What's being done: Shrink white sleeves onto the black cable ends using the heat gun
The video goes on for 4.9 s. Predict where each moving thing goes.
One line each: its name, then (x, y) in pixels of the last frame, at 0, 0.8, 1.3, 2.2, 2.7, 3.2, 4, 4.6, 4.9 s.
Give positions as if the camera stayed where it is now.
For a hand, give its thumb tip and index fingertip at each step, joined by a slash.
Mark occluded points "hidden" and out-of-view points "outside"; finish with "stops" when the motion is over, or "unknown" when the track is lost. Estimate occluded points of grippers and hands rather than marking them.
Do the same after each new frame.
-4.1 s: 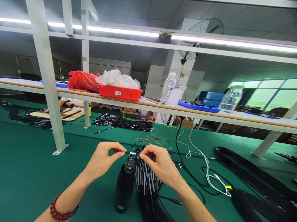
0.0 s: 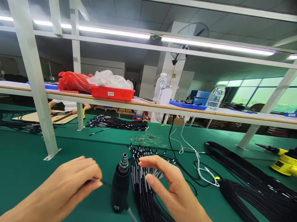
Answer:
black cable with white sleeve: (110, 186) (126, 157) (125, 153) stops
left hand: (105, 178)/(99, 187) (118, 152)/(110, 165) (119, 148)/(111, 159) (118, 146)/(111, 160) (119, 149)/(114, 156) (117, 147)/(112, 160) (119, 150)/(114, 158) (119, 150)/(115, 156) (119, 149)/(115, 153)
right hand: (146, 175)/(140, 163) (134, 153)/(138, 161) (131, 152)/(137, 156) (133, 152)/(131, 159) (133, 152)/(132, 160) (133, 152)/(131, 159) (133, 154)/(134, 159) stops

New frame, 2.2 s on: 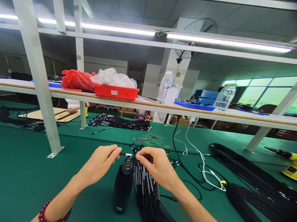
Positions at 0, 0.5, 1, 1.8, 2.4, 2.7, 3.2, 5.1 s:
left hand: (121, 147)/(115, 161) (123, 150)/(117, 158) (121, 148)/(116, 161) (123, 151)/(118, 159) (123, 152)/(119, 158) (122, 150)/(119, 154) (120, 147)/(113, 162) unknown
right hand: (137, 154)/(135, 162) (138, 154)/(136, 162) (137, 154)/(135, 161) (138, 156)/(138, 161) (137, 154)/(138, 161) (137, 154)/(138, 160) (135, 154)/(138, 167) (158, 176)/(156, 176)

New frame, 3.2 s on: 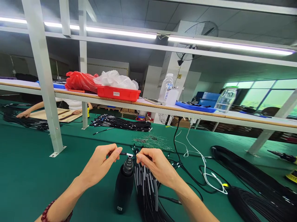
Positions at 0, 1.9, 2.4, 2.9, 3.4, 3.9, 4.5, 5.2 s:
black cable with white sleeve: hidden hidden hidden (115, 190) (133, 163) (132, 156) (130, 155) (130, 155)
right hand: (137, 153)/(139, 166) (159, 177)/(156, 177) (163, 167)/(159, 168) (156, 183)/(148, 170) (141, 160)/(146, 169) (138, 154)/(142, 160) (137, 154)/(140, 159) (138, 154)/(137, 163)

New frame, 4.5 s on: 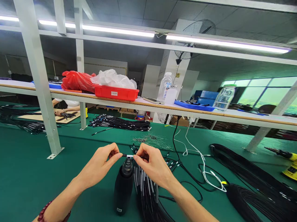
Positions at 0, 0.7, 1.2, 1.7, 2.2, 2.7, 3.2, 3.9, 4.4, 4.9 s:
left hand: (123, 151)/(115, 160) (121, 148)/(114, 162) (122, 150)/(117, 157) (122, 150)/(117, 160) (122, 151)/(123, 155) (122, 153)/(120, 146) (122, 153)/(121, 156) (122, 154)/(123, 157) (121, 152)/(122, 156) (122, 149)/(117, 161)
right hand: (135, 155)/(139, 160) (137, 155)/(136, 164) (137, 154)/(136, 163) (137, 156)/(135, 161) (138, 155)/(137, 162) (138, 156)/(138, 161) (137, 156)/(138, 164) (138, 155)/(138, 162) (137, 155)/(138, 166) (137, 154)/(138, 165)

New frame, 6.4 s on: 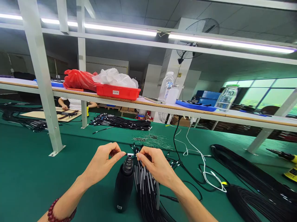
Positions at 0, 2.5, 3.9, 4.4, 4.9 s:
left hand: (125, 150)/(119, 158) outside unknown
right hand: (137, 153)/(140, 162) outside unknown

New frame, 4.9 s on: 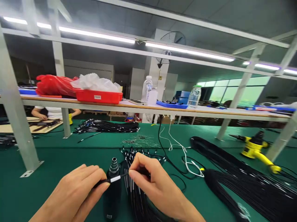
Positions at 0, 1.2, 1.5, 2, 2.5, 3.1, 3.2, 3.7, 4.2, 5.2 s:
black cable with white sleeve: (115, 179) (115, 156) (115, 153) (114, 158) stops
left hand: (107, 182)/(102, 188) (110, 150)/(100, 164) (109, 153)/(102, 162) (106, 149)/(99, 169) (108, 153)/(101, 165) (108, 152)/(102, 163) (108, 153)/(102, 162) (107, 151)/(103, 161) (108, 151)/(102, 164) (107, 151)/(100, 165)
right hand: (131, 170)/(136, 179) (120, 154)/(128, 156) (124, 152)/(125, 160) (124, 154)/(126, 164) (123, 155)/(124, 164) (123, 155)/(123, 162) (124, 155)/(123, 161) (124, 154)/(124, 163) (123, 155)/(124, 162) (123, 155)/(123, 165)

